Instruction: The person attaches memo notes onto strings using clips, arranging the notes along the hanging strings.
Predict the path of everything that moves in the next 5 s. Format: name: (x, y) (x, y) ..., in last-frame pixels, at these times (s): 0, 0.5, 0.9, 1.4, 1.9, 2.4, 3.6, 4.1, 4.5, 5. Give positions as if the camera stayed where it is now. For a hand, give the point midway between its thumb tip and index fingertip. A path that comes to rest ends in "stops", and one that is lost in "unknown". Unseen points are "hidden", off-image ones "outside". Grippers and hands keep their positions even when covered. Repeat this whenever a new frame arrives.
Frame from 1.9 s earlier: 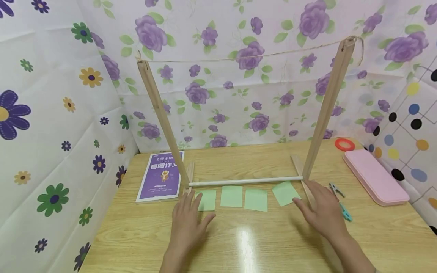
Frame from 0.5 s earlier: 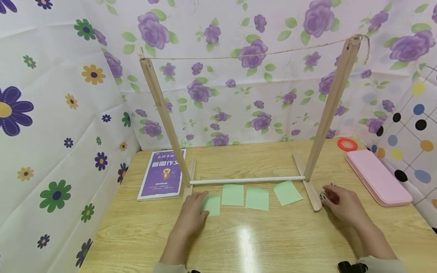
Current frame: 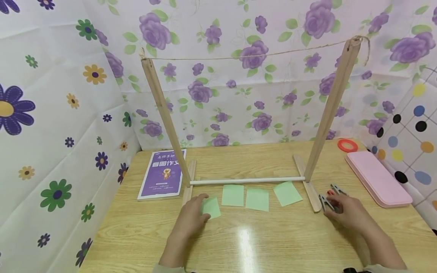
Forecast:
green memo note: (211, 208) (209, 209) (209, 203) (210, 192) (212, 189) (210, 182) (203, 159) (198, 143) (193, 137) (193, 124)
grey clothespin: (326, 202) (326, 201) (333, 195) (334, 187) (321, 179) (309, 171) (285, 141) (267, 125) (254, 114) (234, 89)
left hand: (207, 203) (207, 207) (208, 203) (204, 194) (201, 188) (199, 184) (191, 162) (186, 148) (181, 141) (180, 129)
right hand: (319, 204) (322, 203) (328, 193) (331, 184) (318, 178) (307, 170) (284, 139) (269, 118) (256, 107) (236, 79)

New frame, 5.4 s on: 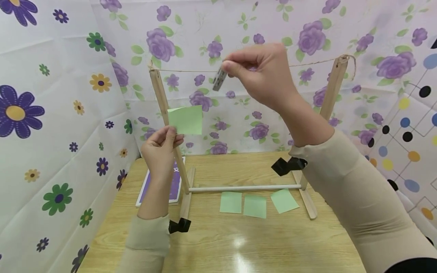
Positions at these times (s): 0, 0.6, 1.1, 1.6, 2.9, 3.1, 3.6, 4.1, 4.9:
green memo note: (186, 120) (182, 105) (179, 100) (177, 98) (173, 96) (171, 96) (172, 93) (173, 94) (168, 93)
grey clothespin: (220, 78) (198, 55) (183, 59) (178, 64) (173, 73) (172, 73) (170, 70) (169, 68) (166, 70)
left hand: (174, 126) (170, 114) (166, 109) (164, 107) (162, 103) (162, 103) (162, 102) (161, 102) (157, 101)
right hand: (222, 67) (195, 43) (178, 48) (174, 53) (168, 62) (167, 63) (164, 59) (163, 57) (160, 58)

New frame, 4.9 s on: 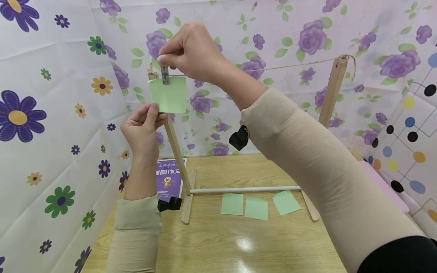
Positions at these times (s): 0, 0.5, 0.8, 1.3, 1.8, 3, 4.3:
left hand: (156, 104) (157, 104) (157, 104) (159, 107) (159, 112) (207, 178) (223, 210)
right hand: (158, 61) (159, 69) (158, 68) (164, 61) (207, 130) (289, 189) (324, 203)

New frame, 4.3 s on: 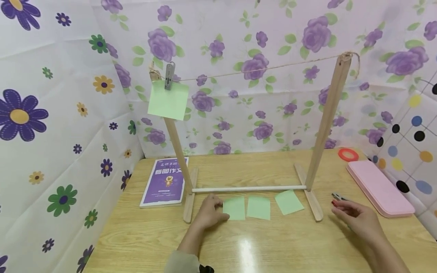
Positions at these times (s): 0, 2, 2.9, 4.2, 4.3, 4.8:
green memo note: (234, 209) (234, 212) (231, 207) (231, 182) (231, 179) (228, 162)
teal clothespin: hidden (343, 228) (338, 214) (316, 182) (314, 177) (302, 159)
left hand: (225, 209) (224, 212) (222, 207) (218, 182) (218, 180) (217, 166)
right hand: (327, 203) (332, 225) (327, 211) (312, 181) (310, 178) (302, 158)

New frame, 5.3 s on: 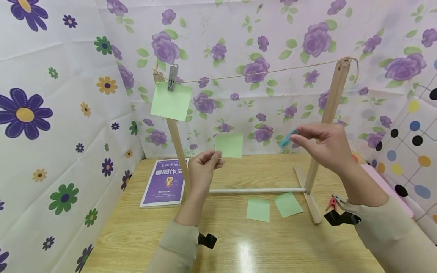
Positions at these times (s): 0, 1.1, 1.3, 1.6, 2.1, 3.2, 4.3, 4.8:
green memo note: (229, 146) (228, 114) (229, 112) (230, 110) (228, 104) (229, 99) (230, 104) (231, 104)
teal clothespin: (288, 138) (255, 81) (253, 67) (242, 62) (234, 71) (229, 80) (229, 85) (229, 85)
left hand: (218, 151) (214, 125) (215, 122) (215, 120) (213, 115) (214, 112) (217, 115) (221, 123)
right hand: (288, 136) (259, 71) (255, 56) (240, 51) (229, 59) (224, 71) (246, 74) (270, 135)

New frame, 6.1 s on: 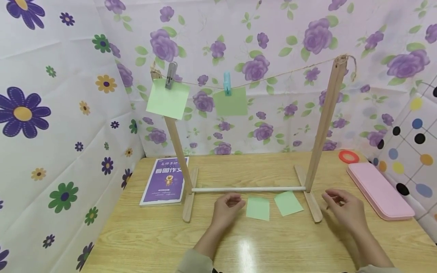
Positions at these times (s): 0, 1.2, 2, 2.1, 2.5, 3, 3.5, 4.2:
green memo note: (258, 209) (258, 221) (254, 214) (254, 214) (252, 209) stops
red clothespin: (332, 203) (332, 203) (332, 203) (332, 203) (332, 203) (332, 203) (334, 203) (341, 218)
left hand: (240, 197) (246, 216) (243, 214) (242, 214) (243, 207) stops
right hand: (318, 191) (332, 202) (334, 199) (335, 199) (336, 202) (335, 206) (334, 200) (339, 209)

